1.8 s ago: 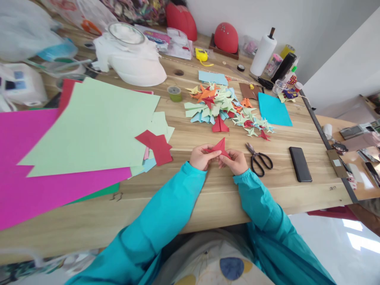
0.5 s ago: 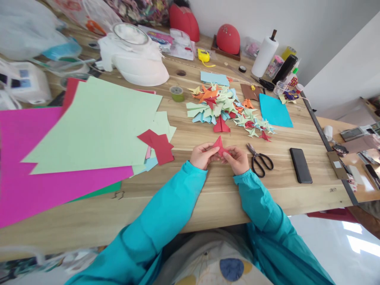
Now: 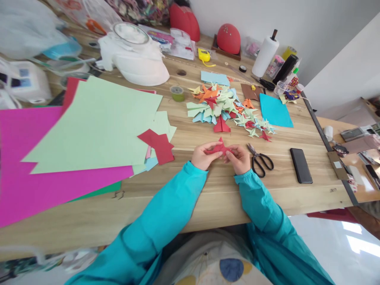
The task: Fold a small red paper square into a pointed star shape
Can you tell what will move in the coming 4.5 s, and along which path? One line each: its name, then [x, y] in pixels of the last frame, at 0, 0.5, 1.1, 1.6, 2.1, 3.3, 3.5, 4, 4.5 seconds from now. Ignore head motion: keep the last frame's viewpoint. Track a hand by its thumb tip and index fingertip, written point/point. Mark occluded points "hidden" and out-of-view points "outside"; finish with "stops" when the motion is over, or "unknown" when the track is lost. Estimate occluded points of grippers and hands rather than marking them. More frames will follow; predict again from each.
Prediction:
right hand: [226, 151]/[227, 149] [228, 152]/[227, 151] [225, 153]/[224, 154] [228, 150]/[226, 155] [225, 152]/[224, 156] [227, 150]/[223, 157] [230, 148]/[226, 154] [231, 147]/[227, 157] [228, 148]/[228, 157]

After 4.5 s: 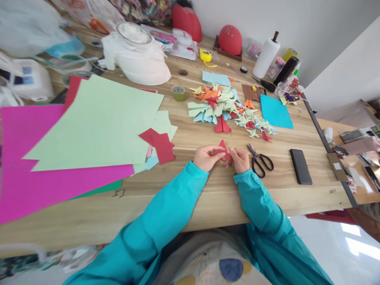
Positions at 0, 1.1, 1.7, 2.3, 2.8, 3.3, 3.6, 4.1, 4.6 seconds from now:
right hand: [229, 148]/[228, 157] [225, 152]/[232, 146] [227, 150]/[228, 153] [225, 152]/[227, 148] [226, 152]/[226, 149] [224, 152]/[226, 151] [225, 152]/[229, 147] [226, 151]/[226, 152] [229, 150]/[228, 151]

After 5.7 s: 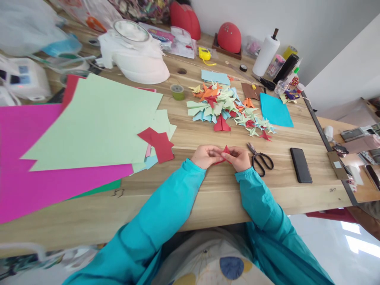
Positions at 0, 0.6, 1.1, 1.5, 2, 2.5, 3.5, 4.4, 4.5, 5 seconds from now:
left hand: [227, 160]/[224, 153] [227, 156]/[226, 151] [229, 156]/[226, 151] [227, 153]/[226, 151] [227, 157]/[230, 151] [227, 155]/[229, 153] [227, 153]/[218, 150] [222, 146]/[219, 147] [225, 150]/[220, 148] [226, 151]/[221, 149]
right hand: [222, 155]/[224, 154] [226, 150]/[230, 153] [228, 148]/[230, 150] [229, 148]/[230, 150] [228, 149]/[232, 145] [229, 149]/[232, 136] [225, 154]/[223, 149] stops

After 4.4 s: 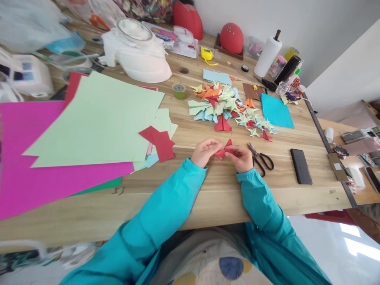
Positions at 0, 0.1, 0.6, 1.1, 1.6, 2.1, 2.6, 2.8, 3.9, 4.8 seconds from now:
left hand: [223, 146]/[220, 146] [226, 150]/[221, 147] [227, 151]/[222, 149] [223, 145]/[223, 146] [229, 155]/[223, 150] [230, 159]/[224, 152] [231, 159]/[227, 151] [230, 158]/[227, 151] [222, 148]/[224, 146] [226, 153]/[224, 151]
right hand: [224, 154]/[225, 149] [225, 153]/[225, 148] [223, 155]/[224, 149] [223, 155]/[224, 148] [229, 150]/[230, 142] [226, 151]/[227, 156] [228, 147]/[228, 155] [227, 148]/[226, 156] [231, 149]/[229, 149] [227, 151]/[227, 149]

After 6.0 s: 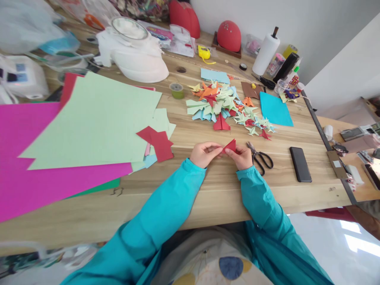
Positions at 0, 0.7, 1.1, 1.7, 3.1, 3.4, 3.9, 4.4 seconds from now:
right hand: [226, 150]/[225, 151] [225, 151]/[225, 151] [227, 149]/[227, 151] [226, 149]/[226, 152] [227, 149]/[226, 150] [226, 150]/[226, 152] [225, 153]/[227, 143] [226, 151]/[226, 151]

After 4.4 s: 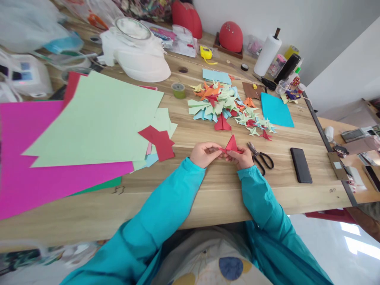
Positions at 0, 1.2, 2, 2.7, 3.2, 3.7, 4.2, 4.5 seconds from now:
left hand: [224, 152]/[223, 149] [224, 150]/[223, 148] [222, 149]/[222, 148] [226, 149]/[223, 149] [226, 151]/[224, 151] [220, 143]/[224, 148] [225, 150]/[223, 150] [224, 148]/[223, 151]

